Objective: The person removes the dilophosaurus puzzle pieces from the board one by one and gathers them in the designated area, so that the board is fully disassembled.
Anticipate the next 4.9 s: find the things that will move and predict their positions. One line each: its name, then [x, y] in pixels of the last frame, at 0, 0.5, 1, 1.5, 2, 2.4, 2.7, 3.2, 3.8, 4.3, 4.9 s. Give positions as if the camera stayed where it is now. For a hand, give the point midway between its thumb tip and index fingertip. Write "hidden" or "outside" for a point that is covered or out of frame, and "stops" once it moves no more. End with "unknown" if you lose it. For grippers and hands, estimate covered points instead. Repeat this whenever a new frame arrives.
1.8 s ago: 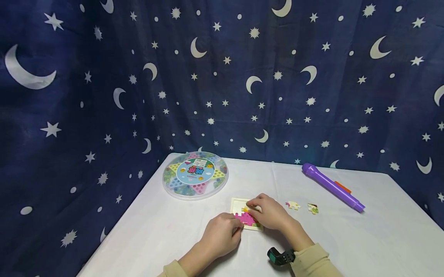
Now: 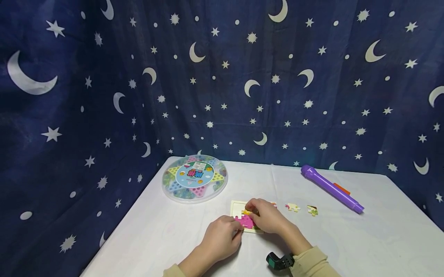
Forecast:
pink and yellow puzzle piece: [247, 215] [247, 216] [247, 215] [247, 216] [247, 215] [247, 215] [247, 215] [251, 213] [273, 214] [287, 211] [289, 220]
right hand: [250, 215] [249, 214] [249, 214] [249, 214] [249, 214] [248, 213] [248, 214] [253, 209] [275, 210] [291, 207] [292, 217]

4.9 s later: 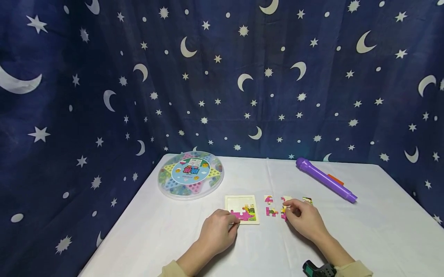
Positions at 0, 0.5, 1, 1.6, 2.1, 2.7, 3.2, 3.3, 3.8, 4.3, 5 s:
right hand: [288, 209] [289, 211] [290, 211] [289, 211] [281, 210] [259, 213] [251, 208] stops

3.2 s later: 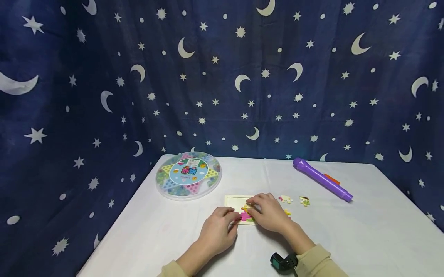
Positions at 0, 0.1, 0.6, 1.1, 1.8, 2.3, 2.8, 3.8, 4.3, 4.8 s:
yellow and green puzzle piece: [246, 208] [245, 208] [245, 208] [246, 208] [247, 208] [247, 208] [247, 208] [256, 206] [273, 206] [289, 204]
right hand: [249, 208] [249, 208] [248, 209] [248, 210] [249, 209] [250, 208] [250, 210] [260, 205] [277, 205] [295, 202]

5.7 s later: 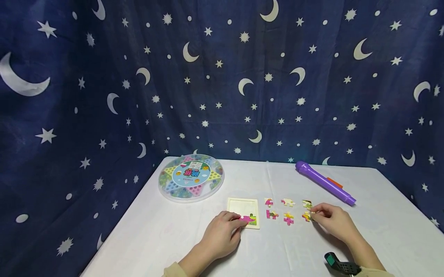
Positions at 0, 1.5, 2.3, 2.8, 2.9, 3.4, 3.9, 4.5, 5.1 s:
left hand: [246, 227] [247, 225] [241, 220] [231, 217] [231, 217] stops
right hand: [313, 215] [312, 216] [314, 215] [291, 212] [282, 213] [247, 216] [242, 218] stops

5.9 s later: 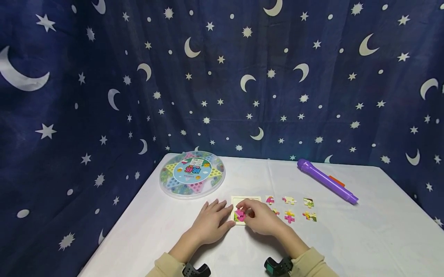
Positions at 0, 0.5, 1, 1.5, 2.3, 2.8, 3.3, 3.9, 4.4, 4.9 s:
pink and green corner puzzle piece: [239, 215] [239, 216] [239, 215] [243, 213] [264, 217] [275, 229] [275, 230] [275, 231] stops
right hand: [242, 215] [239, 214] [241, 215] [244, 213] [264, 215] [275, 226] [277, 228] [276, 228] [257, 219] [251, 210]

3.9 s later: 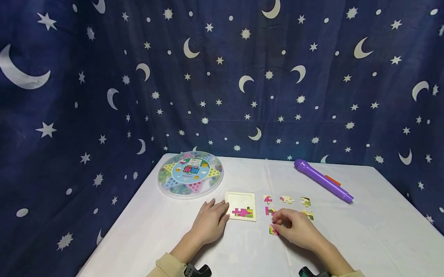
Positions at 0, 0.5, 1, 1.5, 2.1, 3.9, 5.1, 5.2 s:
right hand: [274, 226] [256, 217] [250, 209] [247, 210] [247, 212] [245, 214] [238, 214] [239, 213]

